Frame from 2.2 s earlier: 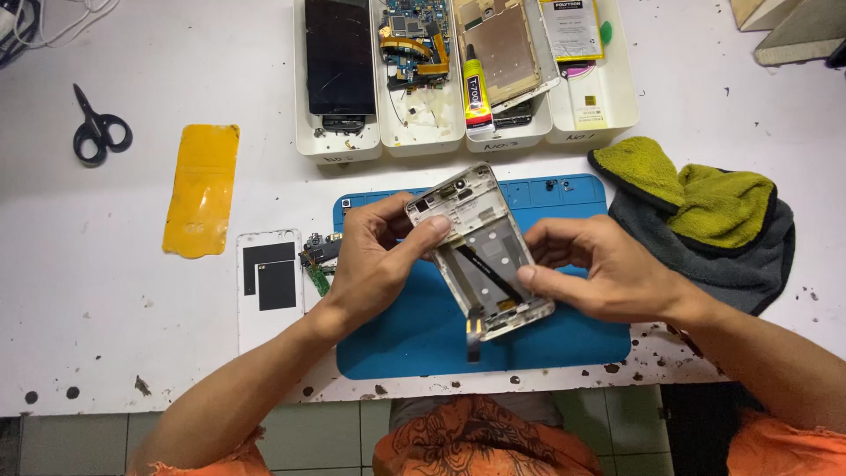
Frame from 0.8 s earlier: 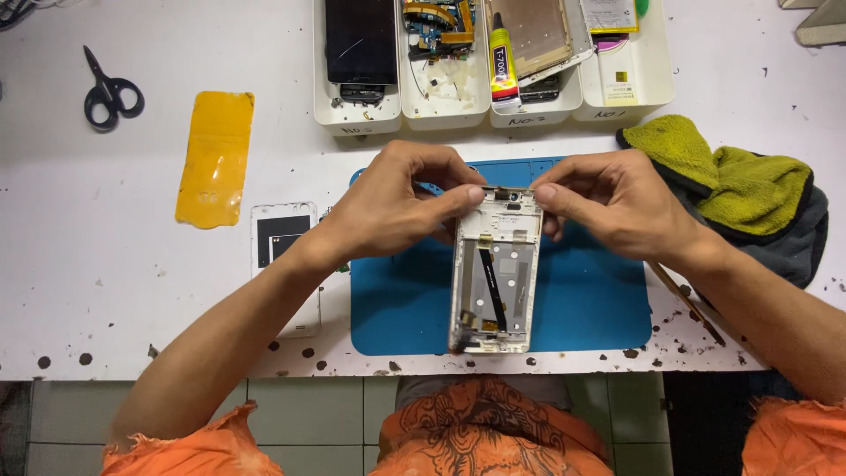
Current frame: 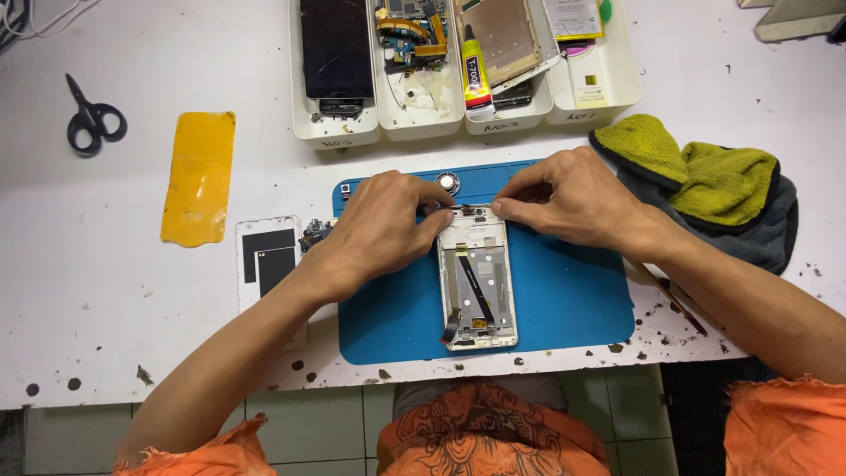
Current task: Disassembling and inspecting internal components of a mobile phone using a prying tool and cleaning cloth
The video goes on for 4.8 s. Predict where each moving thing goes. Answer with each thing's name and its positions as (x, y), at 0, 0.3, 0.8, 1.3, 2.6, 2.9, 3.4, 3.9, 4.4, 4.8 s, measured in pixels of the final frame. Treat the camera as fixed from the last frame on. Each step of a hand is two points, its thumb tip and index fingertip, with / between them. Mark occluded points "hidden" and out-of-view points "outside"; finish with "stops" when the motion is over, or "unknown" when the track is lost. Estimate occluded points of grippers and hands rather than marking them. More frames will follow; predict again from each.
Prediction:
green and grey cleaning cloth: (707, 198) (707, 198) (713, 204) (710, 195) (670, 188) (673, 193) (673, 206) stops
thin metal prying tool: (664, 291) (664, 291) (664, 291) (664, 291) hidden hidden hidden (650, 261) (811, 249) (579, 134)
left hand: (441, 213)/(451, 205) (437, 204)/(448, 185) (415, 200)/(415, 175) (455, 257)/(451, 213) (456, 255)/(466, 207) (458, 250)/(466, 210) stops
right hand: (497, 199)/(497, 199) (525, 192)/(517, 185) (688, 141)/(697, 119) (595, 216)/(579, 193) (495, 228)/(495, 216) (494, 228)/(494, 213) (633, 278)/(635, 248) (667, 286)/(681, 289) (777, 307)/(775, 304) (543, 188)/(538, 181)

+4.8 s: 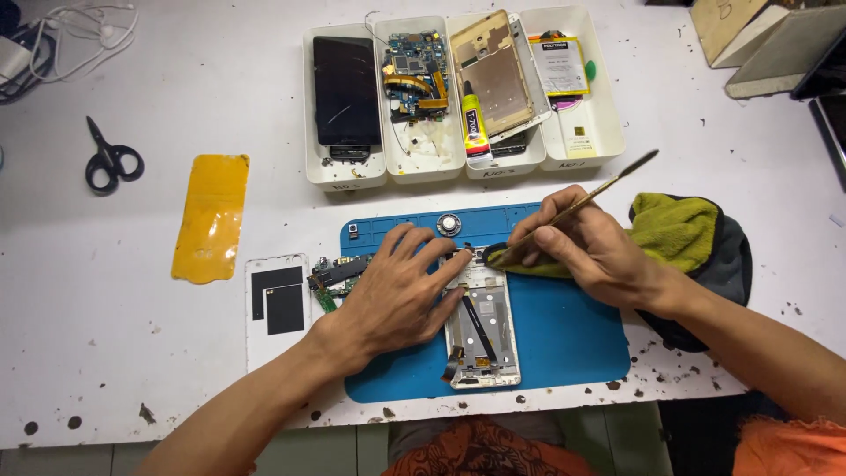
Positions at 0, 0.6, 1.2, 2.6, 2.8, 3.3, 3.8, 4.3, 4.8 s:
thin metal prying tool: (578, 205) (588, 208) (591, 238) (588, 255) (590, 263) (584, 296) (631, 241) (644, 244) (641, 231)
left hand: (458, 292)/(470, 257) (462, 290)/(469, 259) (459, 289)/(462, 266) (461, 288)/(464, 264) (465, 284)/(458, 266) (465, 285)/(458, 265) (466, 284)/(462, 253) (519, 257)/(518, 246) (508, 232)/(506, 237)
right hand: (542, 234)/(537, 228) (532, 235)/(551, 218) (520, 250)/(544, 242) (521, 244)/(515, 256) (524, 264)/(519, 258) (513, 286)/(521, 272) (537, 256)/(553, 242) (549, 264)/(569, 246) (562, 273)/(571, 256)

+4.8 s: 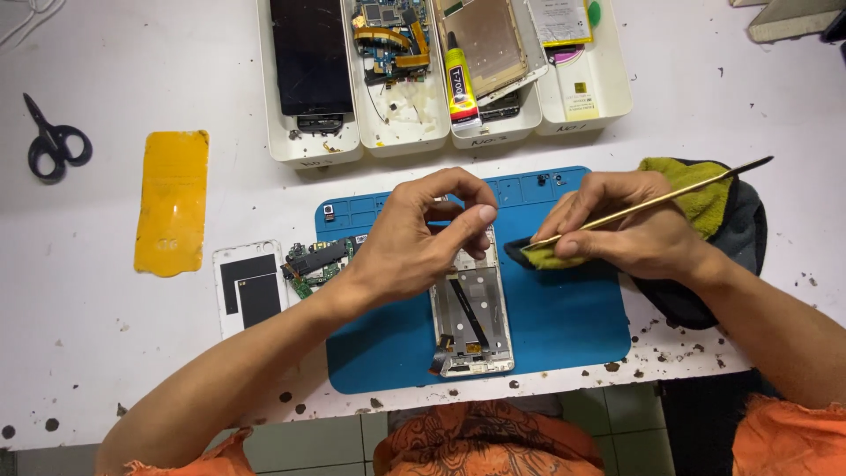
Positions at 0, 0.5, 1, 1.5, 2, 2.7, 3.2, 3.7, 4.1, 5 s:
green and grey cleaning cloth: (687, 230) (689, 232) (693, 233) (700, 233) (667, 233) (684, 227) (670, 221) (649, 222) stops
thin metal prying tool: (648, 204) (647, 213) (661, 205) (655, 187) (637, 205) (597, 253) (605, 229) (591, 257) stops
left hand: (495, 212)/(493, 216) (495, 254)/(506, 246) (496, 241)/(499, 237) (520, 253)/(525, 247) (515, 242)/(531, 229) (494, 240)/(507, 223) (455, 281)/(463, 256) (456, 275)/(457, 251) stops
right hand: (558, 252)/(568, 234) (549, 248)/(562, 234) (554, 239)/(565, 230) (551, 240)/(564, 221) (680, 305)/(683, 249) (527, 247)/(511, 235) (516, 239)/(494, 241) (516, 241)/(499, 234) (509, 241)/(497, 238) (530, 240)/(496, 223)

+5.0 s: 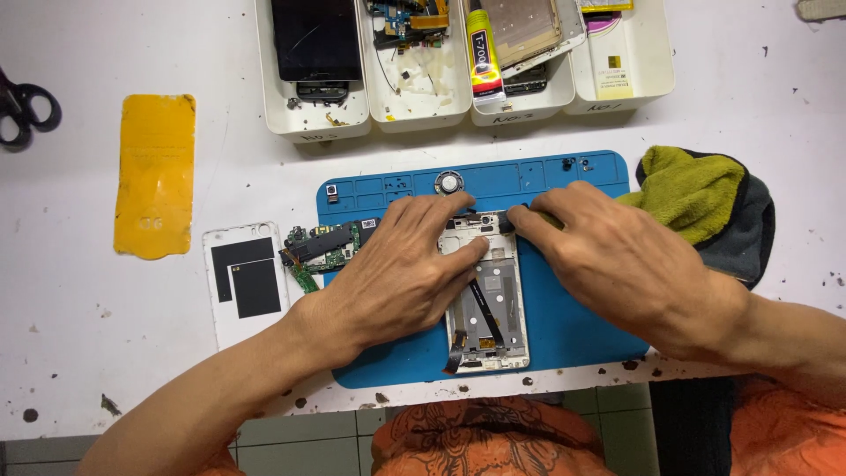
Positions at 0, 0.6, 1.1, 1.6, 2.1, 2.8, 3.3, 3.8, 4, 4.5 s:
right hand: (556, 229)/(518, 209) (539, 229)/(519, 223) (542, 226)/(524, 228) (553, 240)/(516, 201) (545, 235)/(512, 219) (536, 238)/(512, 223) (549, 245)/(515, 230) (532, 240)/(507, 229) (534, 246)/(517, 234) (537, 240)/(520, 233)

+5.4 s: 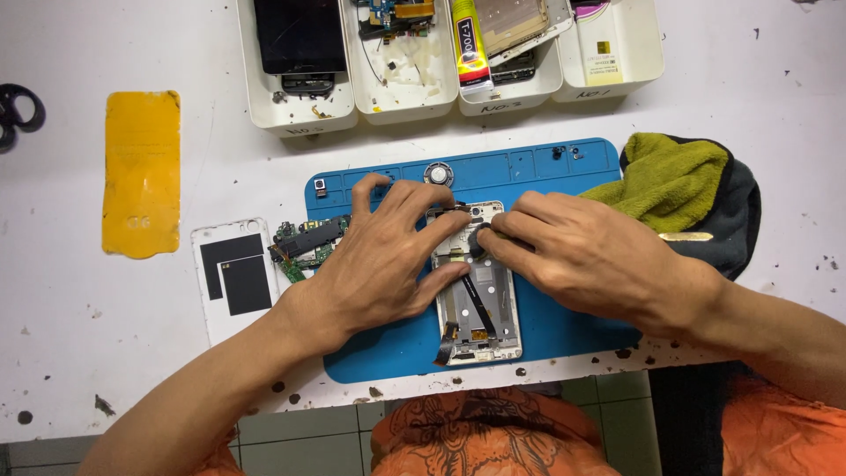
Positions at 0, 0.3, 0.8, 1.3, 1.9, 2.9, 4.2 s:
thin metal prying tool: (598, 237) (602, 235) (635, 209) (617, 209) (610, 228) (627, 192) (624, 209)
right hand: (506, 243)/(489, 231) (510, 248)/(495, 239) (544, 228)/(516, 199) (534, 210)/(503, 195) (526, 215)/(503, 201) (552, 217)/(507, 205) (537, 213)/(509, 195)

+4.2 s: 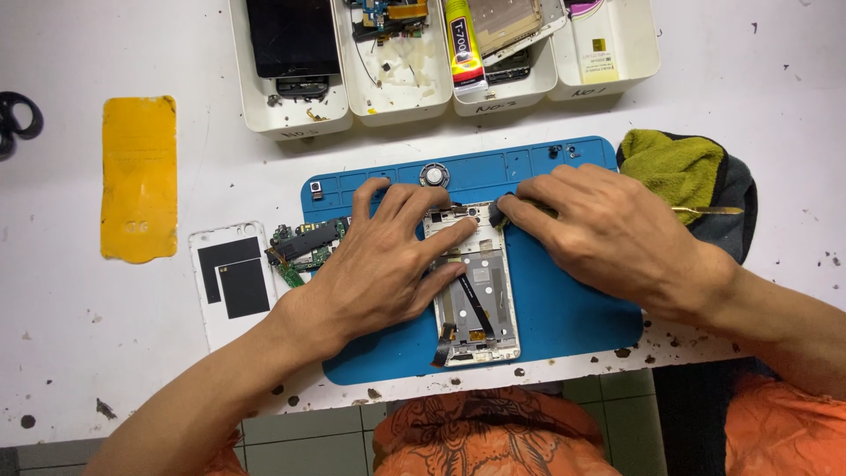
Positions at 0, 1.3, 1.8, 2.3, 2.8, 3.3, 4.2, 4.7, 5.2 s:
thin metal prying tool: (620, 209) (628, 215) (626, 220) (626, 211) (623, 211) (626, 215) (626, 213) (623, 224) (630, 229)
left hand: (462, 268)/(470, 224) (462, 267)/(470, 225) (464, 267)/(470, 225) (462, 266)/(470, 224) (458, 263)/(485, 243) stops
right hand: (533, 214)/(504, 196) (542, 244)/(507, 230) (539, 253)/(510, 239) (541, 226)/(508, 215) (538, 229)/(508, 216) (545, 234)/(508, 218) (538, 231)/(510, 217) (540, 257)/(504, 244) (544, 253)/(504, 239)

